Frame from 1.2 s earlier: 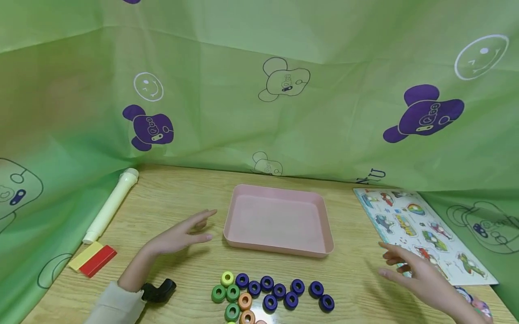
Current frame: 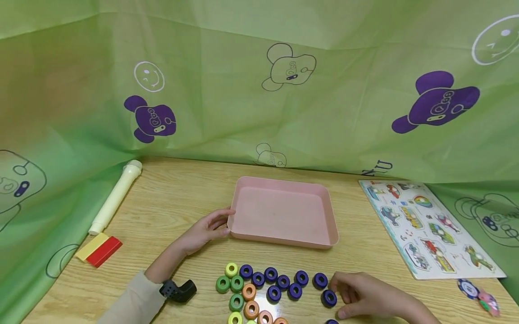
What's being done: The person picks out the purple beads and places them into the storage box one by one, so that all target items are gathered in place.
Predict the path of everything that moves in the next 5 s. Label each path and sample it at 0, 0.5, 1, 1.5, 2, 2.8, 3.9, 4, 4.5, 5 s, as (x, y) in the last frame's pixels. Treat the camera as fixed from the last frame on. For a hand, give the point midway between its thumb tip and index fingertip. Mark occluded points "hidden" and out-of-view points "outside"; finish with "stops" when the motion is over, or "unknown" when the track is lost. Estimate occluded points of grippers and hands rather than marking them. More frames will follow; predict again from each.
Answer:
purple bead: (328, 298) (328, 298) (340, 288) (318, 230) (273, 221) (243, 228) (236, 229) stops
right hand: (343, 306) (334, 302) (346, 292) (324, 234) (277, 224) (251, 231) (271, 227) (281, 231) (321, 267) (321, 281)

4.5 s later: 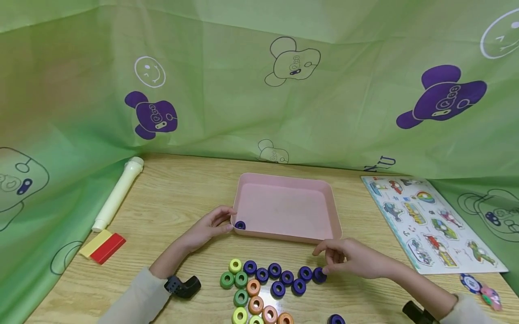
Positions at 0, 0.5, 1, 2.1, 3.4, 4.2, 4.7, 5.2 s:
purple bead: (319, 275) (319, 275) (319, 274) (271, 225) (252, 226) stops
right hand: (325, 264) (325, 277) (324, 277) (276, 227) (277, 223) (325, 260) (312, 275) (308, 276)

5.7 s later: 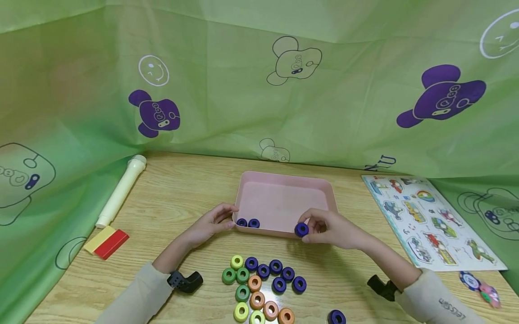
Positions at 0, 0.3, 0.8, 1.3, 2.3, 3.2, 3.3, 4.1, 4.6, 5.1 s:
purple bead: (302, 229) (292, 215) (284, 224) (269, 224) (264, 224) stops
purple bead: (298, 284) (298, 284) (298, 284) (298, 284) (298, 284) (298, 284) (298, 284) (301, 269) (297, 221) (287, 220)
right hand: (308, 233) (299, 220) (290, 227) (277, 226) (293, 227) (313, 287) (311, 290) (308, 275) (304, 226) (292, 224)

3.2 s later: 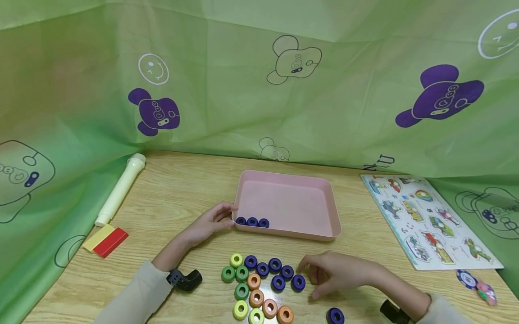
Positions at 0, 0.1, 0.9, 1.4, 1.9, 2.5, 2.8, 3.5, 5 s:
purple bead: (298, 283) (298, 283) (301, 267) (297, 219) (286, 219) (274, 222) stops
purple bead: (286, 272) (286, 272) (286, 272) (286, 272) (286, 272) (286, 272) (286, 272) (285, 272) (301, 217)
right hand: (312, 285) (310, 288) (307, 273) (304, 225) (291, 223) (281, 224) (286, 219) (295, 268) (307, 221)

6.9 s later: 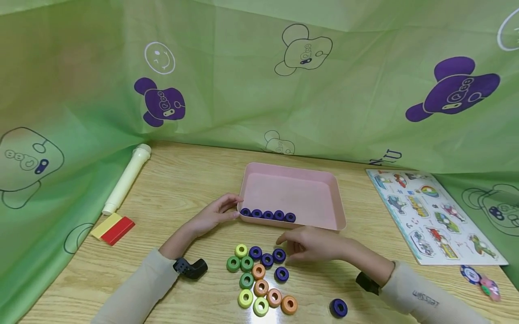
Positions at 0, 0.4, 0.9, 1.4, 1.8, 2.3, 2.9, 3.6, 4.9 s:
purple bead: (279, 255) (279, 256) (298, 227) (309, 213) (303, 219) stops
purple bead: (281, 274) (281, 274) (281, 274) (281, 274) (281, 274) (281, 274) (281, 274) (289, 268) (318, 216)
right hand: (287, 256) (283, 262) (303, 231) (314, 216) (310, 220) (310, 215) (294, 254) (293, 274) (322, 217)

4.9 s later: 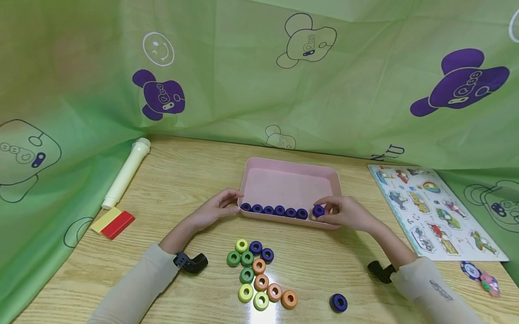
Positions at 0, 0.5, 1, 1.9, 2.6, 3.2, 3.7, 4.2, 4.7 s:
purple bead: (267, 255) (267, 255) (267, 255) (271, 239) (292, 195) (292, 200) stops
purple bead: (255, 248) (255, 248) (255, 248) (255, 248) (255, 248) (255, 248) (255, 248) (255, 248) (264, 231)
right hand: (323, 213) (318, 215) (296, 221) (275, 244) (296, 200) (297, 201) (279, 216) (260, 252) (267, 235)

